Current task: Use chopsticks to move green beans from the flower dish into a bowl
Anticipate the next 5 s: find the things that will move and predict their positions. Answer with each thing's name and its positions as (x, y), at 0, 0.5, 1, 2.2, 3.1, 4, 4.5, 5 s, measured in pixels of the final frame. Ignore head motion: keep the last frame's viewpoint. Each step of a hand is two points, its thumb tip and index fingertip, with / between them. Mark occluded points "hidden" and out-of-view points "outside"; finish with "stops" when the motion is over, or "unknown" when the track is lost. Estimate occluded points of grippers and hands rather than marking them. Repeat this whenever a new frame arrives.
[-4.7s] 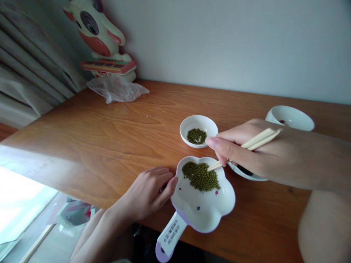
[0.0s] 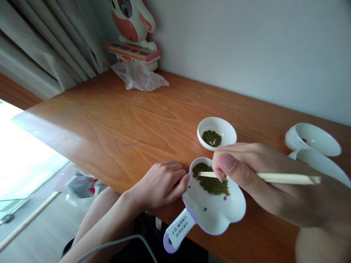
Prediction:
right hand: (217, 165)/(227, 186) (218, 164)/(229, 189) (218, 161)/(215, 179) unknown

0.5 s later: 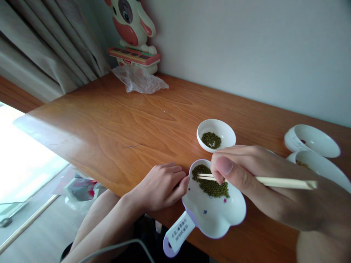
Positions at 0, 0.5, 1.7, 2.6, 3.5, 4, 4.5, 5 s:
right hand: (216, 167)/(228, 192) (217, 163)/(214, 182) unknown

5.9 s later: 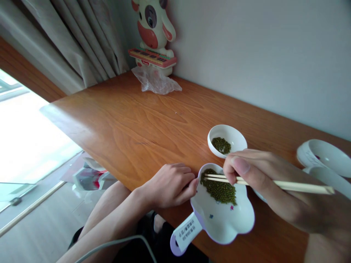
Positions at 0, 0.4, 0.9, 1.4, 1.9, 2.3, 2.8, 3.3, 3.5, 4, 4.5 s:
pair of pale wooden chopsticks: (269, 184) (268, 181) (273, 185) (278, 190) (283, 196) (285, 199) (280, 199) (278, 199) (278, 199) (277, 196) (321, 161)

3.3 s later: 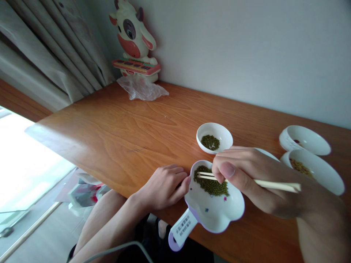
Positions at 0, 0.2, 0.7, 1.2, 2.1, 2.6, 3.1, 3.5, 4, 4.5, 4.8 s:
pair of pale wooden chopsticks: (250, 182) (250, 182) (249, 180) (285, 144) (253, 175) (251, 175) (253, 175) (252, 175) (274, 167) (298, 152) (269, 175)
right hand: (217, 170)/(229, 188) (216, 169)/(227, 188) (214, 167)/(227, 186) (337, 111)/(278, 143) (220, 165)/(233, 183) (217, 166)/(232, 184) (219, 164)/(231, 184) (219, 162)/(231, 183) (261, 147)/(248, 170) (285, 128)/(261, 153) (235, 158)/(241, 183)

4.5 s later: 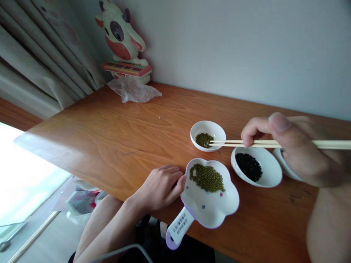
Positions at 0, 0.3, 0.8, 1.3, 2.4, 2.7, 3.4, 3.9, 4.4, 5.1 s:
pair of pale wooden chopsticks: (281, 144) (255, 168) (242, 170) (241, 171) (269, 146) (277, 139) (245, 166) (243, 167) (242, 166) (272, 150)
right hand: (267, 122)/(249, 147) (222, 154)/(231, 178) (213, 164)/(226, 180) (213, 166)/(228, 179) unknown

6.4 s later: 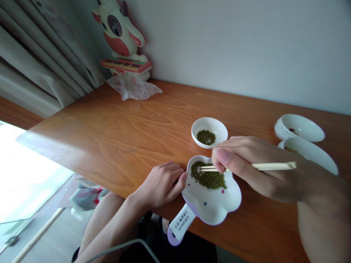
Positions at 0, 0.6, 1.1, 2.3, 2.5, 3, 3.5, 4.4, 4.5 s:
pair of pale wooden chopsticks: (249, 167) (248, 167) (247, 166) (250, 162) (253, 161) (247, 165) (245, 165) (298, 156) (310, 149)
right hand: (214, 157)/(230, 177) (213, 155)/(228, 177) (214, 155)/(227, 176) (223, 157)/(239, 174) (223, 157)/(241, 174) (218, 160)/(239, 176) (217, 161)/(237, 177) (248, 138)/(246, 167) (273, 120)/(255, 154)

